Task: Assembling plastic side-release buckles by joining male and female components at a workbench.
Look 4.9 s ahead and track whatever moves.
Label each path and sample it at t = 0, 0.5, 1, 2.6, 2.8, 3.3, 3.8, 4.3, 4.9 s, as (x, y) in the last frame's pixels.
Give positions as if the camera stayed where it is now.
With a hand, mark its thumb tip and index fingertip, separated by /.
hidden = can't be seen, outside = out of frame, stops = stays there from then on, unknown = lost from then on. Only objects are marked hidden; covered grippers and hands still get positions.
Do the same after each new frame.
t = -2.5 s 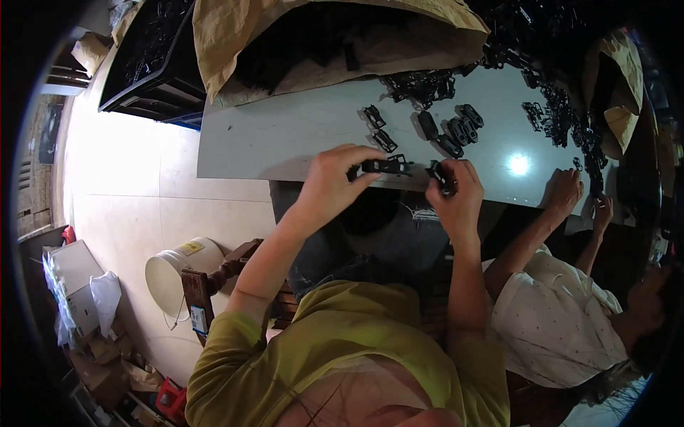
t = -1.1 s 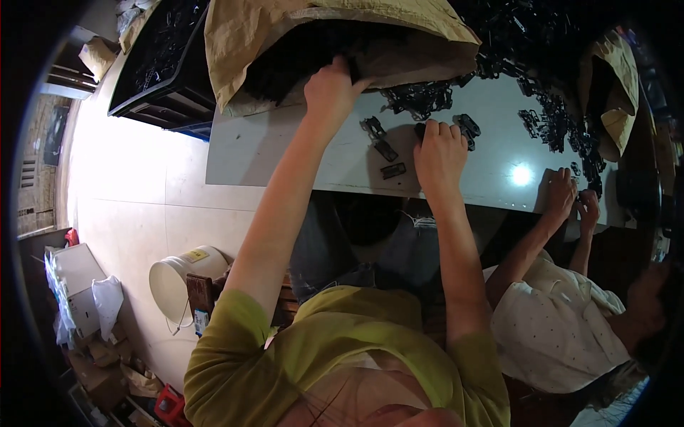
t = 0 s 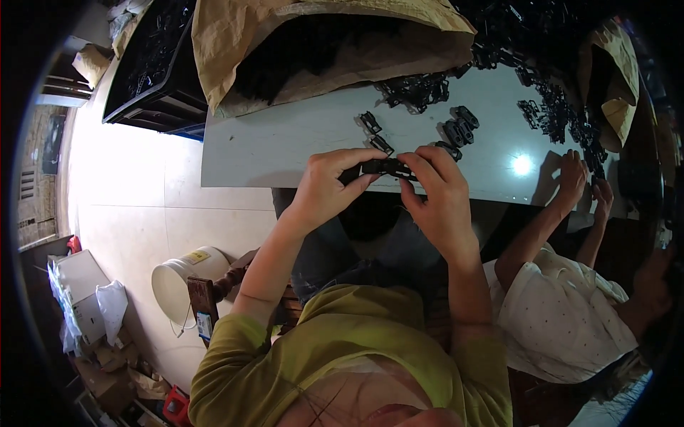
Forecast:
long black plastic buckle piece: (363, 169) (369, 210) hidden hidden hidden hidden hidden hidden hidden
short black plastic buckle piece: (400, 169) (403, 217) hidden hidden hidden hidden hidden hidden hidden
long black plastic buckle piece: hidden hidden hidden (319, 89) (369, 142) (384, 167) (387, 195) hidden hidden
short black plastic buckle piece: (449, 151) (449, 151) (442, 148) (433, 168) (420, 170) (407, 177) (416, 208) hidden hidden
long black plastic buckle piece: hidden hidden hidden hidden hidden hidden hidden (297, 172) (294, 158)
left hand: (370, 178)/(380, 152) (375, 217)/(386, 193) (339, 94)/(330, 69) (326, 94)/(323, 83) (363, 131)/(363, 133) (383, 153)/(384, 153) (389, 202)/(398, 176) (316, 161)/(311, 171) (312, 149)/(305, 162)
right hand: (409, 180)/(405, 156) (387, 223)/(401, 212) (441, 156)/(446, 141) (430, 174)/(437, 157) (414, 177)/(421, 156) (401, 185)/(404, 160) (393, 215)/(403, 209) (442, 144)/(450, 133) (437, 145)/(440, 137)

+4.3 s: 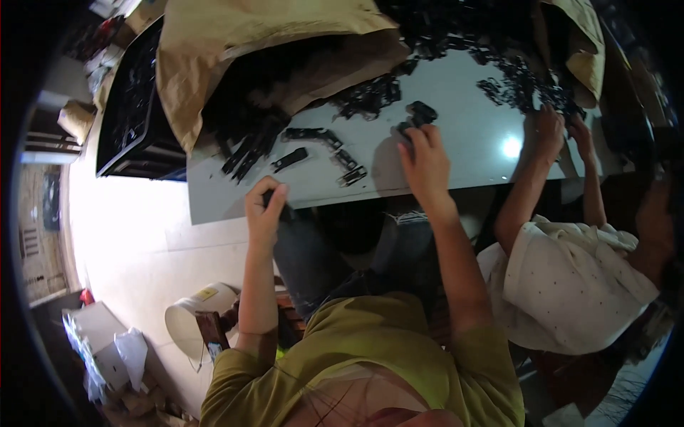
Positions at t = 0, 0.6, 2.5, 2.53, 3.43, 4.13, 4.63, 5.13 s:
long black plastic buckle piece: (269, 199) (267, 186) (272, 171) (276, 167) (275, 169) (321, 183) (338, 197) (348, 207)
short black plastic buckle piece: (406, 130) (405, 137) (398, 145) (403, 143) (403, 138) (368, 188) (361, 197) (374, 209)
left hand: (285, 185)/(282, 195) (282, 175)/(278, 188) (287, 162)/(289, 156) (290, 161)/(293, 154) (286, 164)/(286, 155) (340, 179)/(332, 157) (349, 186)/(353, 176) (363, 211)/(359, 192)
right hand: (404, 143)/(410, 130) (400, 144)/(401, 136) (397, 144)/(401, 128) (399, 142)/(404, 127) (402, 141)/(407, 130) (380, 192)/(381, 172) (375, 205)/(374, 185) (372, 226)/(379, 208)

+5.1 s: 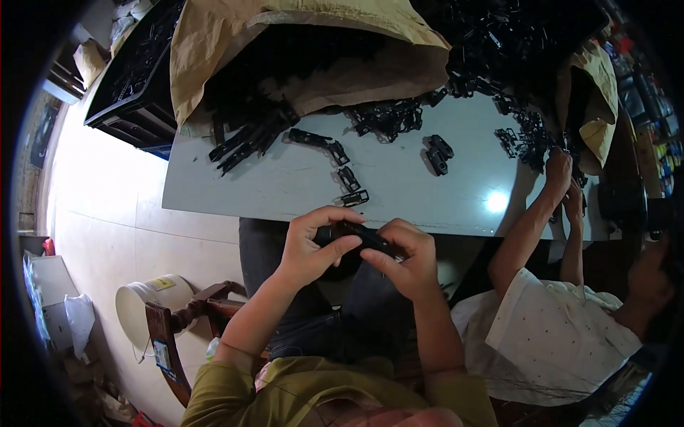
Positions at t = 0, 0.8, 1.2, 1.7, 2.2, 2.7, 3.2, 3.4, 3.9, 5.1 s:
long black plastic buckle piece: hidden (294, 145) (327, 196) (334, 218) (331, 253) hidden hidden hidden hidden hidden
short black plastic buckle piece: (436, 161) (425, 177) (380, 208) (360, 217) (357, 257) hidden hidden hidden hidden hidden
long black plastic buckle piece: (310, 138) (310, 138) (310, 138) (310, 138) (310, 138) (328, 143) (331, 189) (332, 201) (337, 232) hidden
short black plastic buckle piece: (441, 146) (441, 146) (441, 146) (441, 146) (441, 146) (439, 148) (363, 191) (364, 199) (367, 236) hidden
black slotted buckle frame: (354, 197) (354, 197) (354, 197) (354, 197) (354, 197) (354, 197) (354, 197) (354, 197) (354, 197) (401, 181)
left hand: (358, 240)/(359, 218) (282, 152)/(287, 133) (336, 200)/(341, 179) (347, 219)/(354, 200) (340, 261)/(354, 242) (319, 141)/(327, 127) (348, 180)/(351, 174) (348, 187)/(353, 184) (350, 237)/(354, 222) (291, 206)/(292, 207)
right hand: (363, 259)/(375, 240) (416, 187)/(429, 173) (384, 219)/(386, 195) (372, 232)/(369, 205) (362, 273)/(365, 260) (438, 153)/(444, 138) (366, 209)/(367, 181) (375, 211)/(372, 186) (373, 247)/(367, 222) (400, 206)/(405, 189)

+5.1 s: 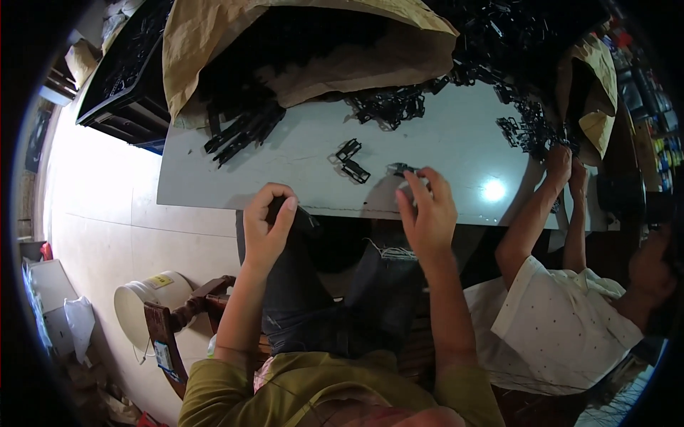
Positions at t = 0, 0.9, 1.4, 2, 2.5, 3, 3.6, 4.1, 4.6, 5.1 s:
black slotted buckle frame: (403, 170) (403, 159) (407, 161) (365, 204) (373, 216) hidden hidden hidden hidden hidden
short black plastic buckle piece: hidden (446, 157) (409, 159) (366, 204) (371, 217) hidden hidden hidden hidden hidden
long black plastic buckle piece: hidden (282, 119) (322, 196) (331, 205) (339, 208) hidden hidden hidden hidden hidden
black slotted buckle frame: hidden hidden hidden hidden hidden hidden (413, 160) (384, 169) stops
left hand: (291, 197)/(293, 198) (283, 131)/(277, 118) (326, 205)/(321, 173) (337, 213)/(340, 192) (346, 213)/(344, 188) (348, 257)/(354, 241) (345, 219)/(352, 210) (350, 187)/(356, 170) (364, 187)/(362, 149) (363, 186)/(361, 149)
right hand: (403, 195)/(408, 178) (455, 161)/(454, 153) (417, 171)/(414, 147) (371, 212)/(365, 192) (360, 223)/(369, 205) (382, 119)/(385, 96) (418, 172)/(425, 165) (406, 167)/(421, 183) (428, 122)/(435, 101) (387, 110)/(394, 85)

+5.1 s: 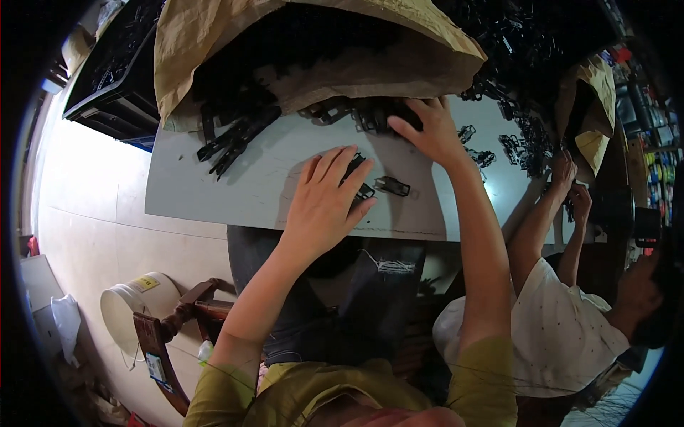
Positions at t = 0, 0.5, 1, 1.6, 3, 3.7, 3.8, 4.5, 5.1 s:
long black plastic buckle piece: hidden hidden hidden (277, 108) (346, 240) hidden hidden hidden hidden
short black plastic buckle piece: hidden hidden (459, 207) (422, 196) (382, 248) hidden hidden hidden hidden
black slotted buckle frame: (392, 186) (392, 186) (392, 186) (392, 186) (378, 248) hidden hidden hidden hidden
long black plastic buckle piece: hidden hidden hidden hidden (228, 156) (249, 152) (252, 156) (307, 210) (322, 237)
short black plastic buckle piece: hidden hidden hidden hidden hidden (381, 181) (375, 183) (342, 210) (358, 243)
black slotted buckle frame: (359, 185) (359, 185) (359, 185) (359, 185) (359, 185) (359, 185) (359, 185) (337, 210) (353, 243)
left hand: (368, 200)/(368, 161) (365, 193)/(366, 160) (274, 152)/(273, 133) (275, 116)/(273, 104) (350, 247)/(356, 219) (248, 163)/(240, 144) (255, 165)/(246, 143) (318, 219)/(323, 195) (333, 249)/(332, 230)
right hand: (394, 119)/(403, 93) (412, 146)/(421, 141) (437, 199)/(446, 187) (418, 203)/(427, 185) (364, 263)/(376, 246) (382, 184)/(389, 168) (377, 189)/(382, 170) (350, 219)/(344, 196) (359, 244)/(365, 231)

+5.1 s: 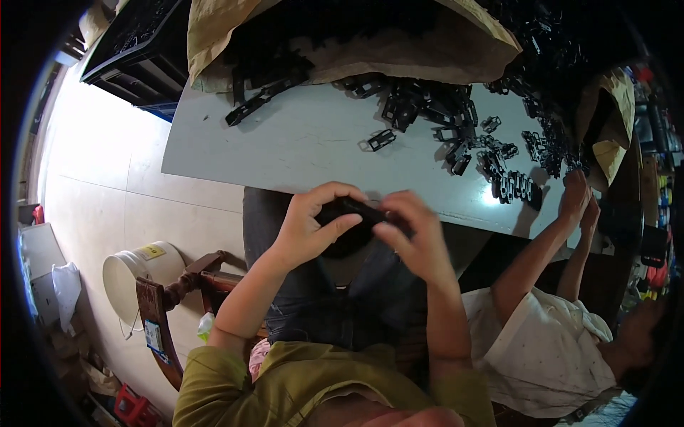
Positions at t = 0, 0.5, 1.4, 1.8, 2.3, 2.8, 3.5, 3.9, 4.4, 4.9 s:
black slotted buckle frame: (381, 140) (381, 140) (381, 152) (381, 157) (375, 155) (371, 161) (390, 205) (391, 205) (372, 200) (368, 211)
short black plastic buckle piece: hidden hidden (459, 180) (442, 185) (381, 154) (378, 162) (393, 206) (392, 206) (371, 201) (367, 212)
long black plastic buckle piece: (245, 109) (245, 109) (245, 109) (245, 109) (253, 118) (335, 156) (363, 192) (373, 193) (361, 188) (356, 199)
bunch of black buckle pieces: (515, 188) (515, 188) (515, 188) (515, 188) (515, 188) (515, 188) (515, 188) (515, 188) (521, 188) (443, 169)
left hand: (358, 221)/(358, 202) (356, 220)/(358, 200) (378, 161)/(388, 135) (370, 164)/(387, 144) (249, 130)/(243, 111) (335, 153)/(339, 146) (364, 195)/(368, 180) (368, 194)/(373, 184) (357, 177)/(360, 174) (360, 187)/(359, 188)
right hand: (383, 220)/(390, 208) (370, 238)/(381, 223) (468, 182)/(469, 169) (444, 186)/(451, 173) (382, 164)/(385, 143) (380, 173)/(380, 149) (369, 211)/(381, 208) (410, 208)/(413, 204) (501, 190)/(520, 172) (430, 186)/(449, 152)

